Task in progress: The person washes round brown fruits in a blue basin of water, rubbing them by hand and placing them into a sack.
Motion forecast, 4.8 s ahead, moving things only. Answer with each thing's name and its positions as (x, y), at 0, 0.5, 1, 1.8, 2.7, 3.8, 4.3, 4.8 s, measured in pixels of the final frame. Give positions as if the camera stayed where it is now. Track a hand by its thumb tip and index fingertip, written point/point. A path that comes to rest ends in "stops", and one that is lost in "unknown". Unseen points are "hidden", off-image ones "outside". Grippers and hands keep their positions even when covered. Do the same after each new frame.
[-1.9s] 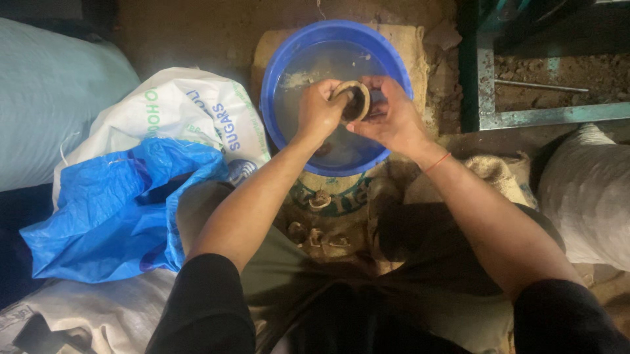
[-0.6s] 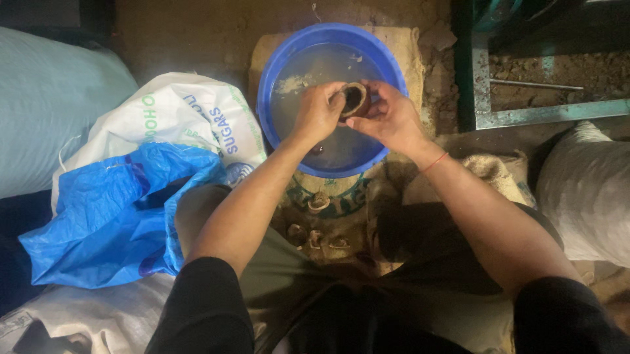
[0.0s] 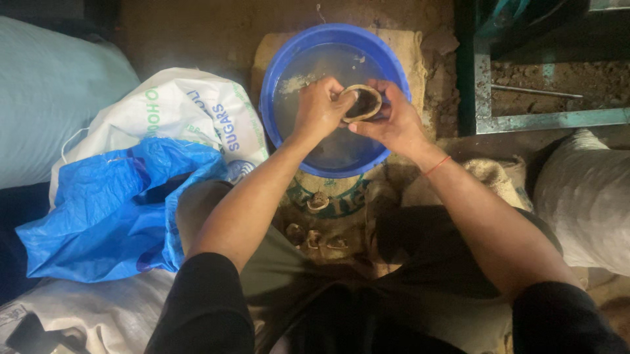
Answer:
hollow brown fruit half with pale rim: (361, 103) (355, 103) (352, 114) (364, 128) (350, 105) (339, 98) (337, 93) (349, 96)
left hand: (353, 92)/(345, 97) (350, 97)/(349, 91) (249, 18)/(239, 14) (217, 11)/(264, 7) (347, 84)/(345, 84) (316, 68)/(331, 78) (323, 61)/(341, 76) (342, 58)/(361, 75)
right hand: (353, 126)/(369, 82) (354, 125)/(365, 87) (357, 135)/(365, 99) (360, 146)/(364, 109) (352, 117)/(346, 101) (355, 126)/(341, 108) (351, 121)/(339, 100) (349, 101)/(350, 91)

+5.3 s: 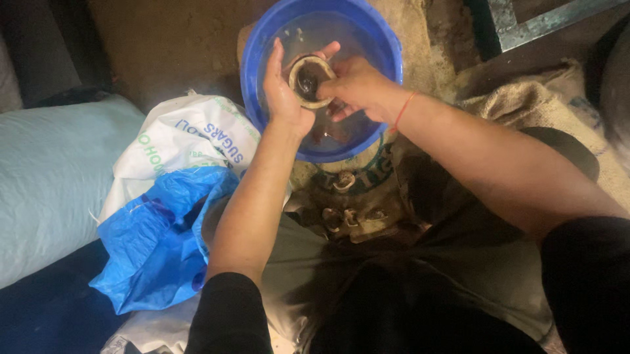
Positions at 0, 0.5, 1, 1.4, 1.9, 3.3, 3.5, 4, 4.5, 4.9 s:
hollow brown fruit half with pale rim: (311, 82) (317, 86) (320, 85) (320, 86) (320, 93) (319, 82) (319, 80) (309, 76) (299, 79) (296, 78)
left hand: (275, 46)/(318, 60) (278, 50)/(321, 57) (281, 46)/(320, 59) (283, 46)/(314, 62) (278, 41)/(323, 72) (298, 51)/(324, 57) (296, 49)/(324, 56) (278, 52)/(305, 49) (268, 52)/(294, 53) (271, 48)/(288, 48)
right hand: (311, 93)/(314, 87) (319, 89)/(323, 76) (323, 88)/(324, 85) (325, 87)/(326, 87) (321, 98)/(325, 93) (314, 83)/(319, 78) (317, 83)/(322, 77) (349, 63)/(351, 44) outside outside

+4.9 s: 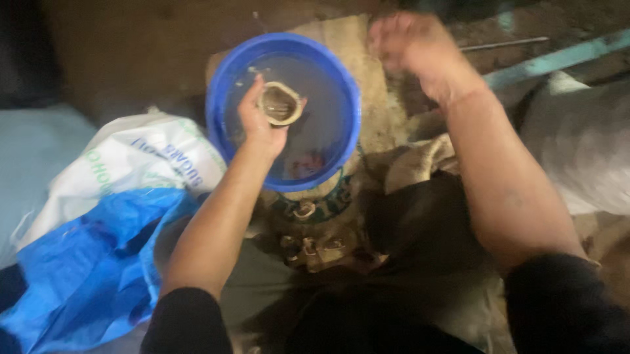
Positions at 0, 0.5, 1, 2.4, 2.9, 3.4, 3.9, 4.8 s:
hollow brown fruit half with pale rim: (279, 104) (298, 113) (295, 108) (307, 110) (304, 122) (309, 110) (307, 105) (317, 111)
left hand: (257, 75)/(273, 76) (274, 70)/(305, 90) (262, 64)/(298, 82) (272, 64)/(310, 87) (280, 69)/(314, 79) (268, 74)/(311, 87) (266, 74)/(315, 87) (276, 76)/(324, 90)
right hand: (385, 42)/(375, 33) (301, 119)/(300, 105) (292, 108)/(301, 109) (310, 114)/(319, 104) (308, 118)/(282, 65) (309, 109)/(334, 44) (304, 108)/(332, 56) (319, 109)/(338, 45)

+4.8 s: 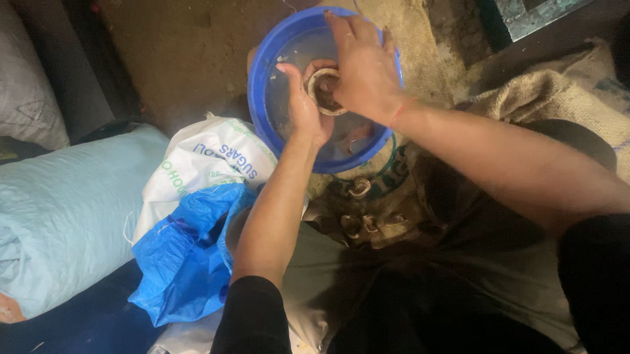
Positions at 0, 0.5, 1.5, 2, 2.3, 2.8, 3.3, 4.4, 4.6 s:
hollow brown fruit half with pale rim: (327, 91) (321, 86) (316, 91) (310, 95) (313, 94) (320, 83) (315, 83) (318, 82) (312, 80)
left hand: (279, 65)/(331, 68) (275, 63)/(328, 62) (265, 65)/(320, 58) (260, 63)/(310, 39) (262, 60)/(316, 50) (293, 54)/(323, 54) (285, 59)/(322, 63) (262, 51)/(316, 58) (263, 51)/(306, 55)
right hand: (328, 89)/(334, 16) (320, 86)/(318, 7) (320, 81)/(292, 34) (315, 87)/(283, 42) (318, 82)/(286, 33) (327, 89)/(317, 12) (326, 87)/(324, 6) (324, 86)/(315, 1) (321, 84)/(322, 4)

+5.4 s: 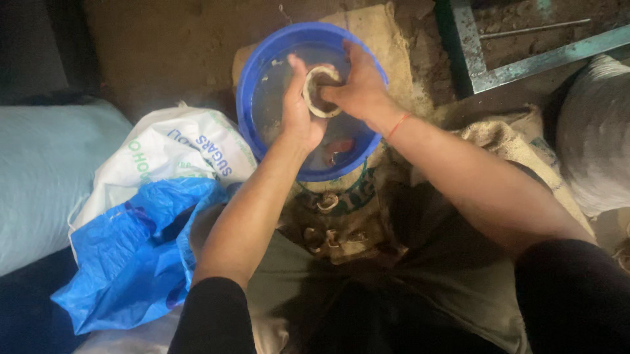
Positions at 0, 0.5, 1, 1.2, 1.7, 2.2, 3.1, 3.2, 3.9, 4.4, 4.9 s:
hollow brown fruit half with pale rim: (323, 90) (328, 88) (326, 85) (334, 87) (335, 82) (336, 86) (312, 93) (309, 93) (329, 116) (313, 109) (314, 127)
left hand: (289, 60)/(326, 69) (295, 60)/(324, 64) (301, 66)/(322, 59) (315, 75)/(323, 66) (318, 75)/(323, 57) (316, 78)/(327, 60) (283, 77)/(301, 73) (277, 75)/(300, 74) (287, 68)/(315, 94) (288, 67)/(310, 88) (329, 124)/(309, 107)
right hand: (322, 91)/(347, 39) (326, 89)/(338, 60) (327, 78)/(348, 53) (334, 89)/(333, 87) (339, 73)/(334, 78) (341, 73)/(339, 80) (324, 89)/(325, 97) (327, 89)/(324, 88) (323, 90)/(341, 91) (406, 19)/(403, 12) (412, 18)/(422, 6)

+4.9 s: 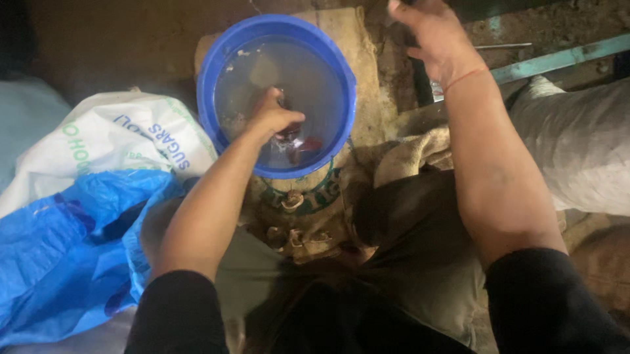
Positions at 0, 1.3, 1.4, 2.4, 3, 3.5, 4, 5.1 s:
hollow brown fruit half with pale rim: (286, 118) (288, 99) (290, 100) (289, 100) (291, 95) (289, 84) (289, 101) (269, 98)
left hand: (303, 116)/(282, 96) (273, 76)/(290, 84) (270, 75)/(289, 85) (274, 79)/(283, 84) (274, 77)/(293, 87) (277, 67)/(293, 69) (266, 78)/(290, 82) (276, 81)/(291, 79)
right hand: (396, 16)/(405, 6) (301, 130)/(289, 111) (297, 124)/(287, 112) (288, 96)/(285, 96) (304, 139)/(290, 116) (290, 101)/(285, 87) (297, 124)/(289, 101) (267, 92)/(275, 77)

